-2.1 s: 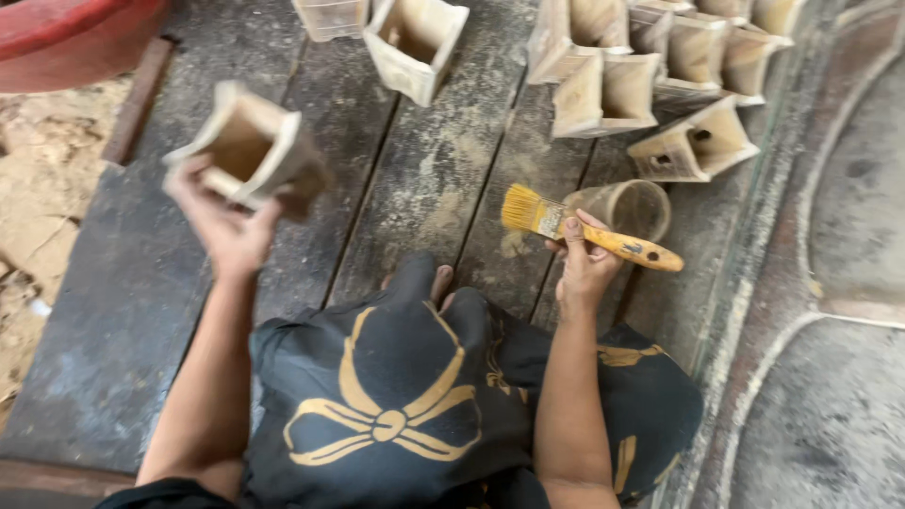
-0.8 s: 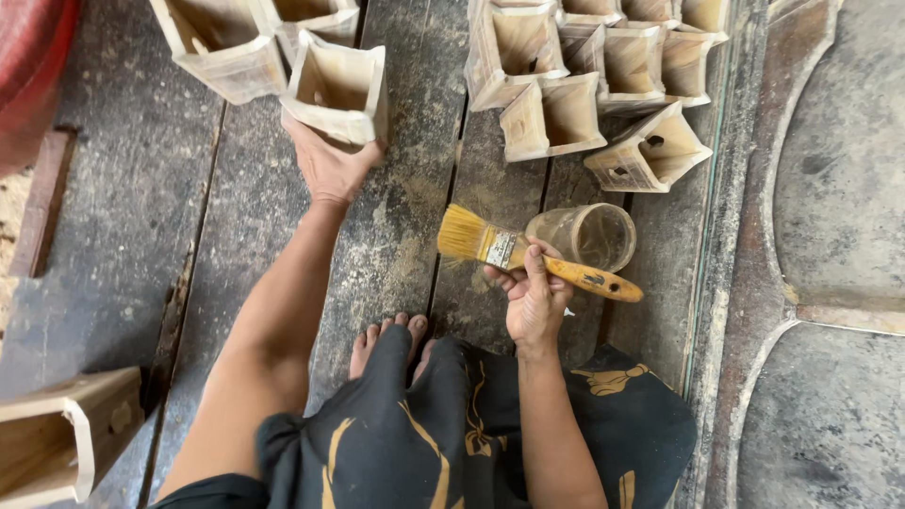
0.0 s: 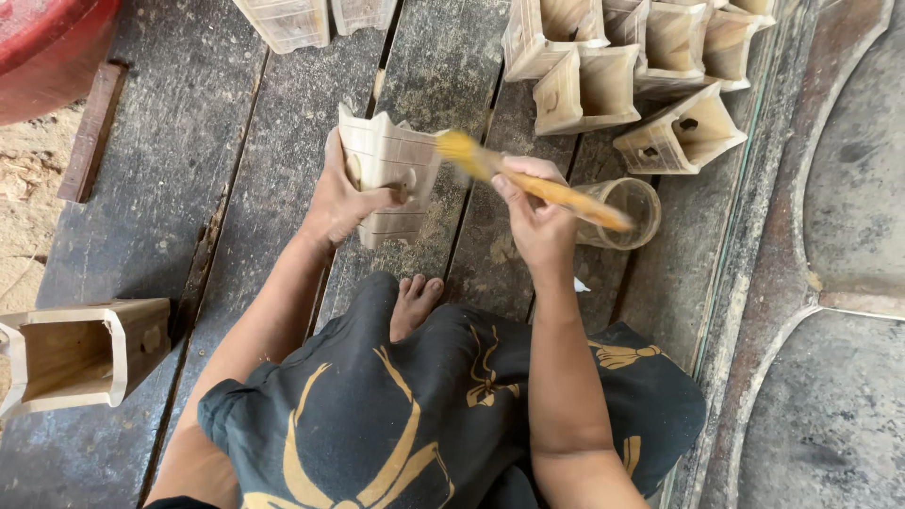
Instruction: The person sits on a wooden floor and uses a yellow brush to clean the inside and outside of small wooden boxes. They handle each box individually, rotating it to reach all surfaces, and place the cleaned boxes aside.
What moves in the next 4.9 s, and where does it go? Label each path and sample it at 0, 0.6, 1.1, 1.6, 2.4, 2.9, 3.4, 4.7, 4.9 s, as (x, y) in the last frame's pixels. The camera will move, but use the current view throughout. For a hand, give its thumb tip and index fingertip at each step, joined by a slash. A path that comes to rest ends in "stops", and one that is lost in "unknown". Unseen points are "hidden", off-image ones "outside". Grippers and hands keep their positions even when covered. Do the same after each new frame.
yellow paintbrush: (529, 180) (535, 169) (505, 174) (509, 187) (522, 208) (504, 196) (509, 193) (498, 162) (494, 181)
small wooden box: (389, 175) (389, 176) (390, 177) (387, 177) (390, 153) (356, 149) (354, 148) (378, 167) (378, 159)
left hand: (414, 207)/(368, 133) (418, 202)/(368, 137) (412, 205)/(356, 132) (414, 204)/(368, 141) (370, 173)/(371, 141) (351, 174)/(348, 137) (350, 175)/(344, 144) (413, 220)/(356, 127) (411, 211)/(350, 115)
right hand: (502, 186)/(510, 175) (497, 172)/(510, 161) (484, 179)/(487, 169) (478, 194)/(494, 182) (502, 201)/(518, 189) (476, 206)/(484, 194) (484, 199)/(499, 177) (473, 168)/(483, 152) (453, 187)/(466, 169)

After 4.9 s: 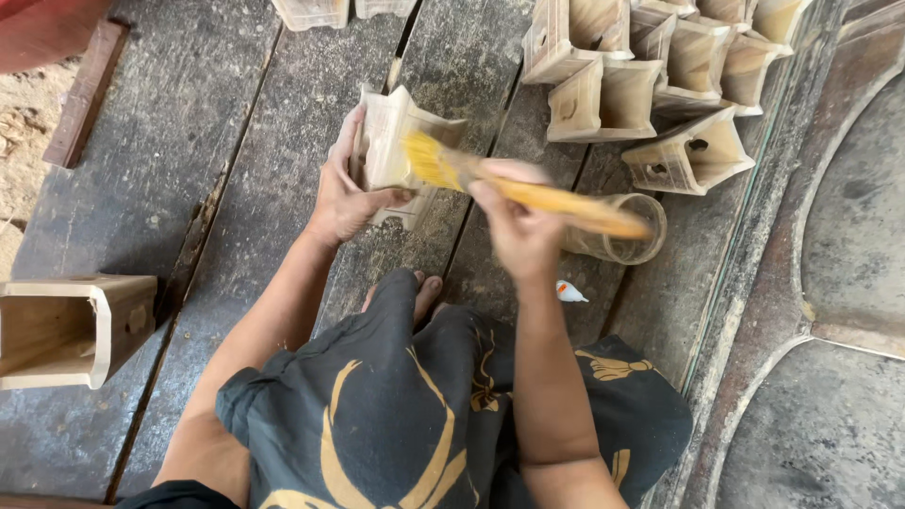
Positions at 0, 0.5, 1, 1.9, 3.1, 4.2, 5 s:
yellow paintbrush: (520, 189) (538, 182) (467, 224) (518, 221) (524, 191) (491, 224) (541, 201)
small wooden box: (406, 154) (394, 137) (384, 125) (388, 189) (387, 125) (400, 150) (394, 143)
left hand: (430, 210)/(377, 104) (423, 189)/(331, 106) (387, 191)/(304, 104) (368, 173)/(373, 180) (400, 175)/(420, 167) (353, 148)/(377, 159) (349, 151)/(360, 148)
right hand: (477, 190)/(493, 174) (512, 181)/(530, 162) (445, 225)/(453, 215) (499, 212)/(510, 192) (507, 177)/(514, 172) (450, 219)/(465, 203) (525, 184)/(539, 175)

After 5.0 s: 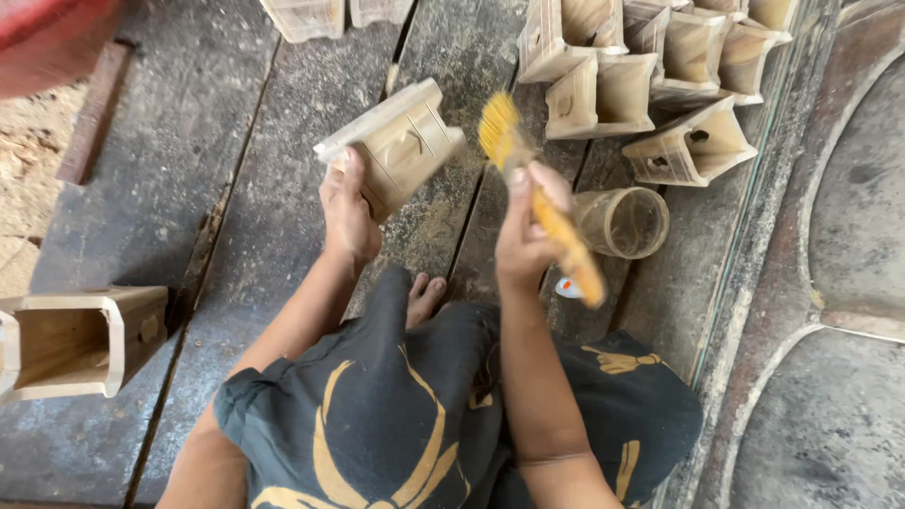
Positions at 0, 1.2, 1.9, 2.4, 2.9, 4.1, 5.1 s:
yellow paintbrush: (539, 198) (568, 155) (538, 188) (523, 176) (538, 189) (546, 200) (589, 192)
small wooden box: (392, 147) (415, 161) (386, 181) (377, 177) (384, 165) (379, 156) (377, 156)
left hand: (348, 156)/(359, 153) (400, 220)/(406, 198) (329, 149)/(390, 154) (344, 132)/(394, 143) (337, 122)/(394, 138) (384, 166)/(334, 111) (322, 132)/(341, 168)
right hand: (522, 182)/(536, 173) (541, 143)/(557, 141) (515, 184)/(529, 167) (499, 184)/(512, 169) (527, 180)/(529, 171) (518, 206)/(523, 193) (577, 189)/(586, 185)

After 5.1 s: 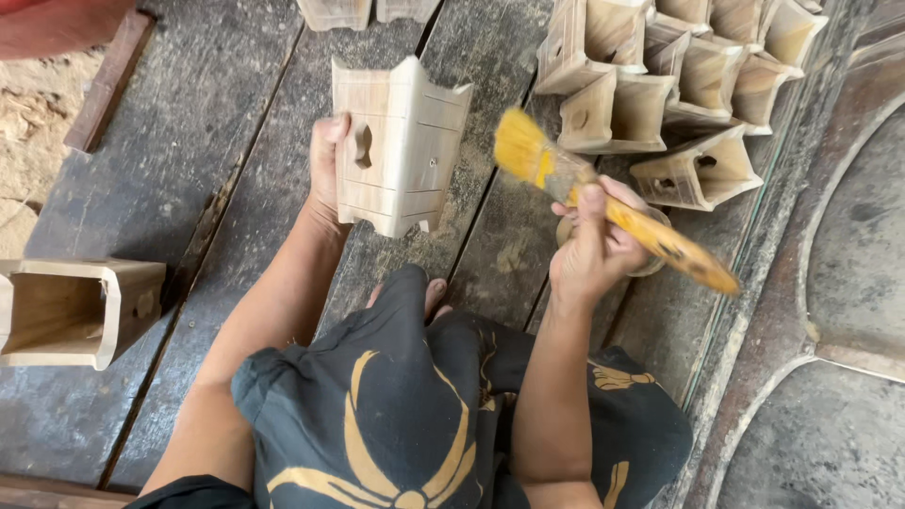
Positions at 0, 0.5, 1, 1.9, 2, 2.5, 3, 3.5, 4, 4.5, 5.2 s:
yellow paintbrush: (607, 202) (537, 215) (562, 206) (550, 209) (573, 205) (586, 203) (543, 235) (573, 212) (628, 183) (597, 198) (581, 223)
small wooden box: (397, 147) (414, 154) (408, 166) (354, 139) (349, 142) (401, 183) (445, 171) (454, 161) (444, 172) (436, 161) (403, 151)
left hand: (346, 116)/(361, 154) (368, 122)/(406, 124) (419, 184)/(385, 106) (340, 141)/(344, 116) (318, 135)/(348, 112) (362, 159)/(395, 151) (411, 139)/(435, 148) (449, 208)/(412, 104) (439, 211)/(408, 109) (429, 198)/(404, 105) (396, 161)/(355, 109)
right hand: (595, 198)/(604, 194) (509, 196)/(511, 192) (540, 201)/(563, 191) (530, 197)/(536, 194) (561, 200)/(566, 198) (563, 197)/(572, 189) (514, 216)/(518, 218) (537, 212)/(554, 201) (610, 179)/(626, 175) (570, 192)/(579, 186) (552, 207)/(559, 206)

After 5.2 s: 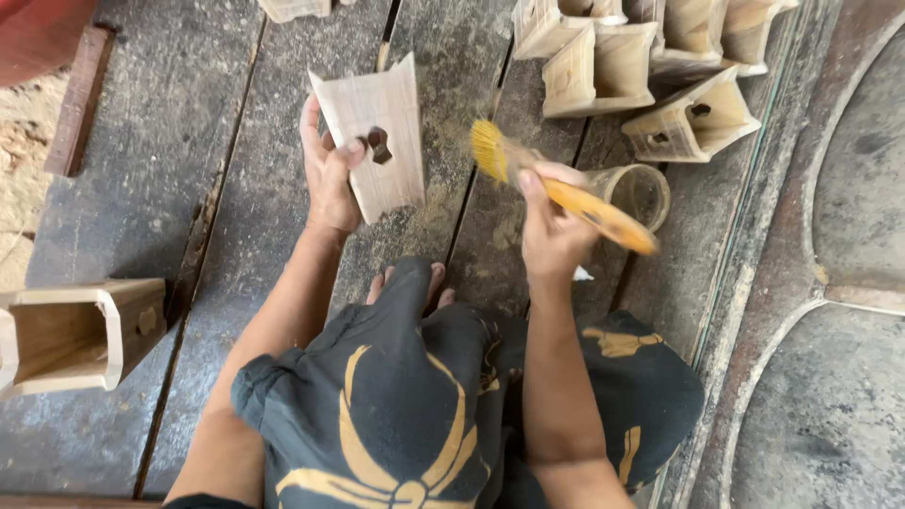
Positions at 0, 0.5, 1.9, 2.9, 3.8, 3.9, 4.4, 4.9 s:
yellow paintbrush: (559, 189) (555, 175) (589, 199) (639, 183) (523, 143) (547, 149) (470, 159) (535, 122)
small wooden box: (373, 139) (373, 141) (382, 150) (428, 144) (432, 119) (424, 113) (424, 158) (407, 144)
left hand: (365, 150)/(319, 101) (327, 142)/(365, 111) (401, 208)/(353, 108) (442, 202)/(370, 112) (450, 172)/(419, 99) (439, 162)/(401, 79) (412, 231)/(439, 107) (406, 216)/(412, 100)
right hand: (528, 177)/(535, 175) (550, 179)/(558, 167) (560, 187)/(571, 187) (625, 174)/(636, 158) (471, 138)/(483, 120) (500, 134)/(522, 127) (433, 172)/(433, 168) (489, 130)/(508, 119)

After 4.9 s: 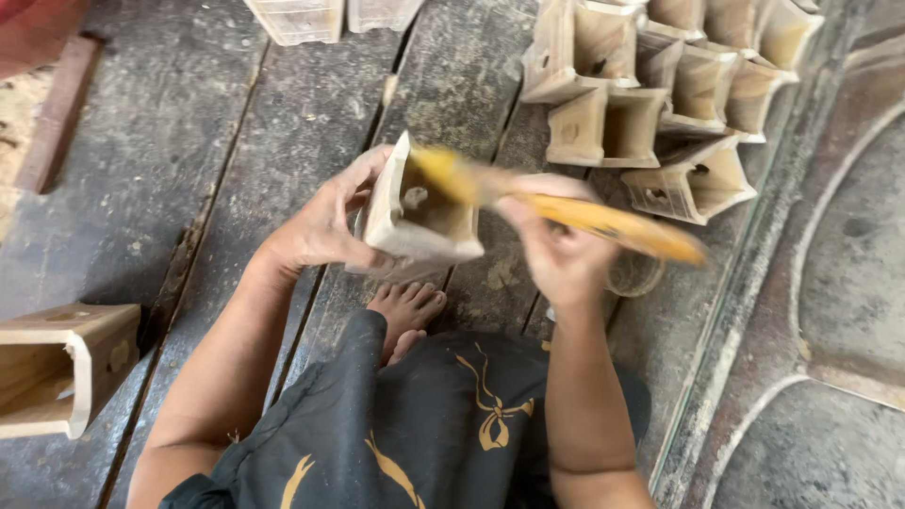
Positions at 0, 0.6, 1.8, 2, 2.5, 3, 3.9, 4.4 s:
yellow paintbrush: (552, 205) (563, 187) (540, 201) (542, 213) (588, 213) (536, 218) (465, 278) (529, 268)
small wooden box: (417, 206) (421, 180) (392, 188) (394, 186) (387, 167) (371, 147) (353, 132) (338, 140)
left hand: (411, 280)/(426, 161) (412, 238)/(398, 132) (405, 207)/(345, 127) (408, 208)/(345, 123) (397, 190)/(335, 134) (400, 184)/(307, 140) (362, 166)/(295, 144) (294, 156)/(334, 117)
right hand: (503, 205)/(524, 200) (517, 186)/(534, 173) (508, 201)/(522, 195) (515, 215)/(529, 203) (568, 205)/(582, 203) (522, 206)/(527, 209) (437, 271)/(452, 272) (500, 266)/(517, 257)

